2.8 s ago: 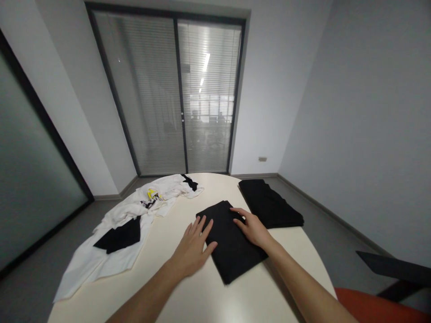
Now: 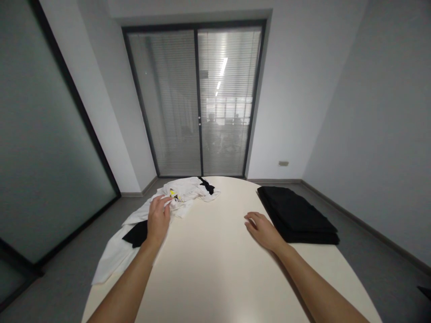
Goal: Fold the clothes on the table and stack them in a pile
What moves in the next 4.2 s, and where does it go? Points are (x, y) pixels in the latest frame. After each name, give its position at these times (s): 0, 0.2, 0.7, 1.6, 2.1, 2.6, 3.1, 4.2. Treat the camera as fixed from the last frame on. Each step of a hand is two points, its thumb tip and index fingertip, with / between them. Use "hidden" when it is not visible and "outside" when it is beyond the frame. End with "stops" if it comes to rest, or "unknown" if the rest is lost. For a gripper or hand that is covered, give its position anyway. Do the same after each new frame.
plain white T-shirt: (165, 202) (173, 205) (199, 236) (217, 268) (217, 266) (217, 269) (219, 270) (221, 273)
left hand: (167, 204)/(171, 199) (195, 216)/(202, 213) (217, 241)/(215, 228) (209, 230)/(211, 220) (204, 231)/(199, 216) (195, 228)/(191, 220) (186, 209)/(185, 209) (197, 225)/(200, 212)
right hand: (247, 223)/(245, 219) (248, 223)/(244, 218) (246, 223)/(242, 220) (236, 233)/(239, 234) (259, 209)/(259, 208) (248, 221)/(255, 223) (264, 225)/(260, 223) (252, 225)/(249, 222)

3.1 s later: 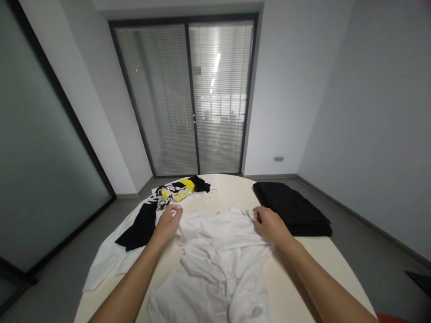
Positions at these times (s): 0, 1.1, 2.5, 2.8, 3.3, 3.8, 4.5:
plain white T-shirt: (215, 267) (217, 270) (217, 265) (216, 266) (217, 254) (215, 257) (214, 257)
left hand: (180, 208)/(180, 208) (192, 224)/(195, 210) (189, 214)/(191, 209) (187, 211)/(186, 212) (189, 207)/(184, 193) (183, 221)/(176, 217) (181, 214)/(173, 198)
right hand: (259, 220)/(255, 219) (247, 221)/(245, 218) (255, 206)/(255, 205) (257, 206)/(257, 207) (251, 210)/(252, 193) (252, 217)/(255, 215) (254, 216)/(249, 204)

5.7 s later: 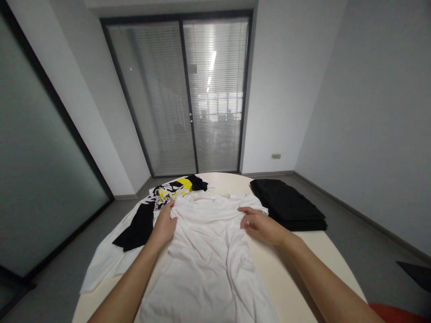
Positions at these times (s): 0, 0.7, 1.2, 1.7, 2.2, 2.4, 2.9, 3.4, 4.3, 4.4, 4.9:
plain white T-shirt: (209, 256) (208, 254) (208, 252) (205, 247) (205, 244) (205, 241) (206, 231) (205, 230) (210, 223) (210, 224) (214, 221)
left hand: (175, 217)/(175, 202) (165, 212)/(164, 204) (167, 217)/(160, 204) (162, 210)/(159, 202) (167, 219)/(169, 202) (162, 214)/(163, 200) (166, 214)/(160, 201) (161, 209)/(155, 198) (160, 210)/(155, 197) (164, 210)/(162, 199) (200, 248)/(202, 246)
right hand: (250, 227)/(243, 229) (257, 202)/(254, 202) (246, 228)/(239, 224) (250, 211)/(246, 210) (244, 219)/(243, 205) (249, 207)/(250, 198) (253, 209)/(257, 205) (255, 210)/(257, 214) (262, 203)/(262, 199) (262, 205)/(261, 199) (244, 247)/(239, 240)

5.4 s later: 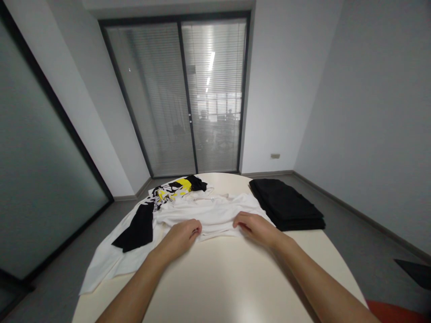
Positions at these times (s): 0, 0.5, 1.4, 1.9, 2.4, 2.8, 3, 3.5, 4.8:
left hand: (197, 233)/(200, 236) (197, 234)/(199, 238) (197, 242)/(204, 235) (198, 234)/(202, 235) (203, 245)/(205, 235) (198, 226)/(199, 228) (195, 227)/(198, 227) (181, 221)/(185, 220) (171, 213)/(175, 210)
right hand: (243, 227)/(235, 229) (245, 233)/(240, 234) (247, 233)/(243, 232) (246, 235)/(241, 236) (242, 224)/(237, 225) (240, 227)/(236, 224) (240, 230)/(238, 228) (242, 213)/(241, 217) (249, 209)/(248, 213)

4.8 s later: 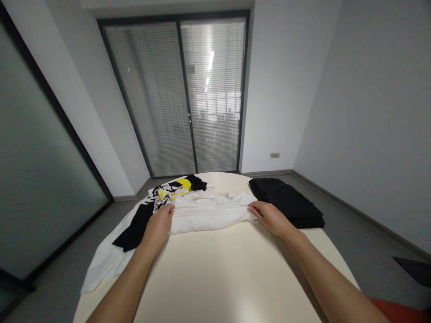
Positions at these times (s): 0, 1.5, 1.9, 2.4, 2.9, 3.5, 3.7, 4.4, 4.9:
plain white T-shirt: (211, 213) (214, 238) (222, 262) (221, 259) (220, 258) (214, 250) (214, 248) (216, 233) (220, 240)
left hand: (171, 212)/(175, 210) (164, 275)/(171, 281) (185, 293)/(183, 300) outside/(216, 292) outside/(221, 301) (183, 202)/(184, 196) (181, 200)/(180, 199) (189, 198)/(190, 186) (218, 242)/(222, 230)
right hand: (249, 208)/(247, 212) (276, 266)/(274, 267) (291, 320)/outside (269, 315)/(242, 264) (255, 295)/(237, 248) (247, 195)/(249, 193) (250, 197)/(252, 197) (241, 199)/(241, 190) (234, 202)/(237, 198)

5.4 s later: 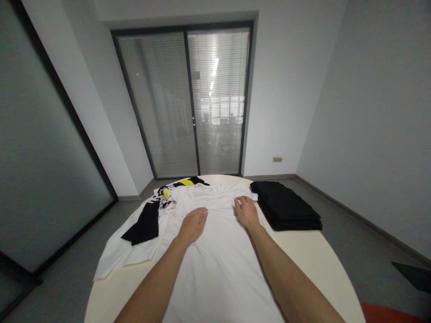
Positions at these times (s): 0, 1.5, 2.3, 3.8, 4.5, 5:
plain white T-shirt: (217, 244) (219, 247) (217, 255) (218, 261) (214, 245) (216, 242)
left hand: (206, 212)/(208, 211) (203, 215)/(200, 214) (201, 237)/(195, 223) (203, 226)/(197, 216) (202, 213)/(201, 207) (203, 213)/(200, 204)
right hand: (237, 201)/(237, 200) (232, 218)/(237, 212) (233, 227)/(239, 214) (230, 230)/(236, 216) (229, 196)/(227, 197) (232, 193)/(232, 194)

